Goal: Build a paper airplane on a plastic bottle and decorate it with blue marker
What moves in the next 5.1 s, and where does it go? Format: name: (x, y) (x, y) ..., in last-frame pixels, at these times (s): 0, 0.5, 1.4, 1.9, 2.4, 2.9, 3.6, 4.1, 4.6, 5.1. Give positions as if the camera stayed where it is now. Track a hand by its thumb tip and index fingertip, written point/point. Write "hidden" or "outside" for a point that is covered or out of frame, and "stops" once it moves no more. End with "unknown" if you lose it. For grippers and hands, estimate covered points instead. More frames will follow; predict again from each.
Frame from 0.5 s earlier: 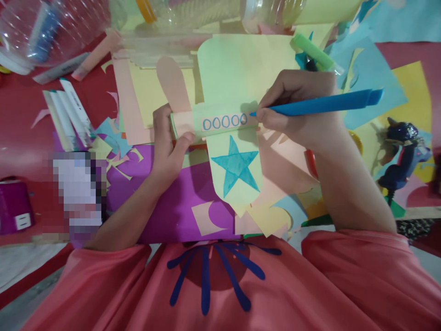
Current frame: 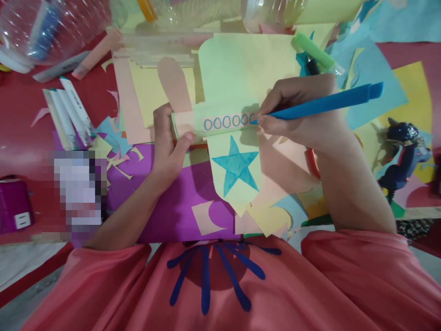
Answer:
blue marker: (318, 107) (329, 98) (312, 114) (268, 141) (266, 143) (272, 139) stops
plastic bottle airplane with paper wings: (234, 119) (234, 118) (244, 122) stops
left hand: (191, 138)/(183, 112) (189, 138)/(180, 110) (205, 143)/(196, 115) (205, 141)/(197, 118) stops
right hand: (250, 124)/(268, 123) (256, 116)/(274, 116) (251, 115)/(249, 116) (231, 136)/(233, 139) (230, 139)/(231, 142) (231, 136)/(237, 141) (231, 136)/(235, 140) (230, 139)/(235, 144) (232, 135)/(236, 141) (233, 133)/(237, 142)

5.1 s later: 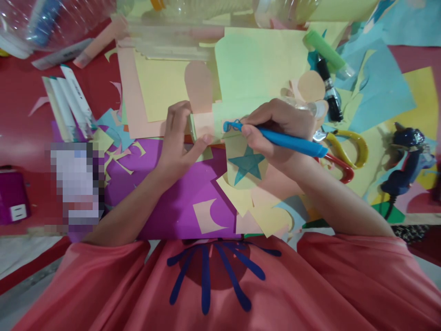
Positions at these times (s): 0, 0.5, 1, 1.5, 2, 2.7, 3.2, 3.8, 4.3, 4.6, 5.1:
blue marker: (280, 139) (280, 141) (307, 132) (291, 134) (290, 136) (291, 135) (293, 134) (295, 131) stops
right hand: (241, 131)/(244, 140) (240, 136)/(244, 143) (254, 121)/(264, 130) (239, 130)/(243, 131) (242, 132)/(248, 136) (245, 128)/(251, 139) (246, 127)/(252, 138) (247, 126)/(256, 138) (248, 122)/(253, 133) (248, 122)/(257, 136) (248, 124)/(259, 137)

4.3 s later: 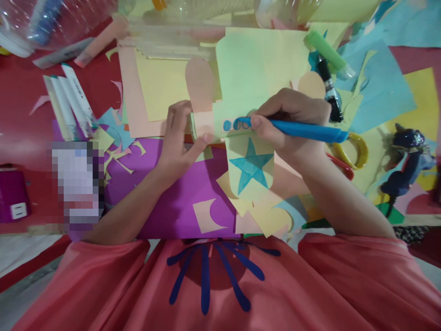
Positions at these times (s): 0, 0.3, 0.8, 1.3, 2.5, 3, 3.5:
blue marker: (294, 129) (297, 131) (297, 131) (308, 123) (294, 132) (295, 129) (301, 126)
left hand: (210, 137)/(206, 112) (212, 140)/(204, 114) (212, 138)/(204, 114) (201, 134)/(195, 111) stops
right hand: (248, 122)/(254, 133) (248, 122)/(258, 136) (248, 124)/(259, 138) (258, 114)/(266, 131) (243, 128)/(255, 138) (248, 121)/(253, 133) (253, 121)/(260, 134)

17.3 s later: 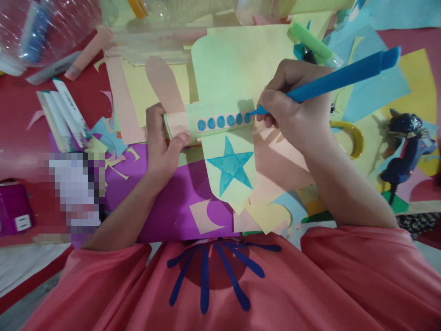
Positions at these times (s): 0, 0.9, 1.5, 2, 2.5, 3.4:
blue marker: (327, 84) (314, 86) (346, 68) (245, 144) (344, 109) (271, 129)
plastic bottle airplane with paper wings: hidden (231, 114) outside (213, 60) (217, 70) (206, 85)
right hand: (254, 83)/(276, 110) (274, 118)/(281, 96) (274, 92)/(327, 65) (222, 144)/(221, 130) (290, 87)/(246, 90) (236, 138)/(226, 144)

